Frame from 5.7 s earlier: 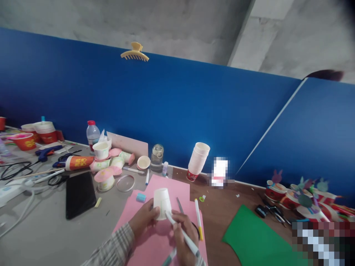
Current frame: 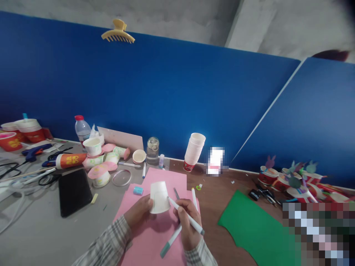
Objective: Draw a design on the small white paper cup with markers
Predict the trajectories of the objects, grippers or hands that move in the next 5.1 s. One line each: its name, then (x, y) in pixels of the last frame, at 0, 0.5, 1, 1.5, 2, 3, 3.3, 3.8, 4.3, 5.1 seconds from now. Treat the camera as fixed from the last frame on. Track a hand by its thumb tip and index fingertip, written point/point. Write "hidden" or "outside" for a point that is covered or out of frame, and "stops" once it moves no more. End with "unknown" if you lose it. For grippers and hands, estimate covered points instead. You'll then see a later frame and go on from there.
left hand: (152, 200)/(160, 202) (151, 196)/(155, 203) (151, 197)/(156, 199) (152, 198)/(157, 200) (152, 198)/(158, 200) (155, 200)/(161, 200) (156, 202)/(163, 200) (154, 202)/(161, 201) (155, 202)/(162, 198) (155, 201)/(161, 195)

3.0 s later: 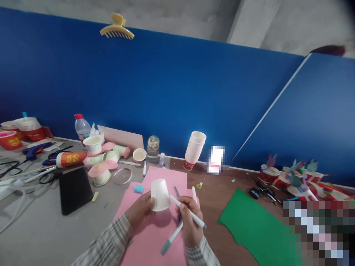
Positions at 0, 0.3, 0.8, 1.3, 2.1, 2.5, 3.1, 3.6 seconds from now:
small white paper cup: (160, 195) (161, 196) (160, 196) (160, 196) (161, 195) (157, 190) (160, 195) (157, 189)
white marker with grey end: (188, 211) (187, 212) (187, 214) (184, 214) (181, 214) (184, 213) (180, 213) (184, 212)
left hand: (155, 198)/(162, 197) (156, 200)/(163, 198) (154, 199)/(161, 198) (155, 200)/(162, 196) (155, 198)/(161, 192) (149, 192)/(155, 194) (156, 199)/(161, 192) (151, 192)/(155, 192)
right hand: (181, 202)/(178, 201) (180, 203)/(177, 201) (180, 205)/(176, 204) (177, 207)/(174, 203) (174, 207)/(172, 203) (178, 204)/(175, 203) (173, 206)/(171, 202) (178, 204)/(174, 202)

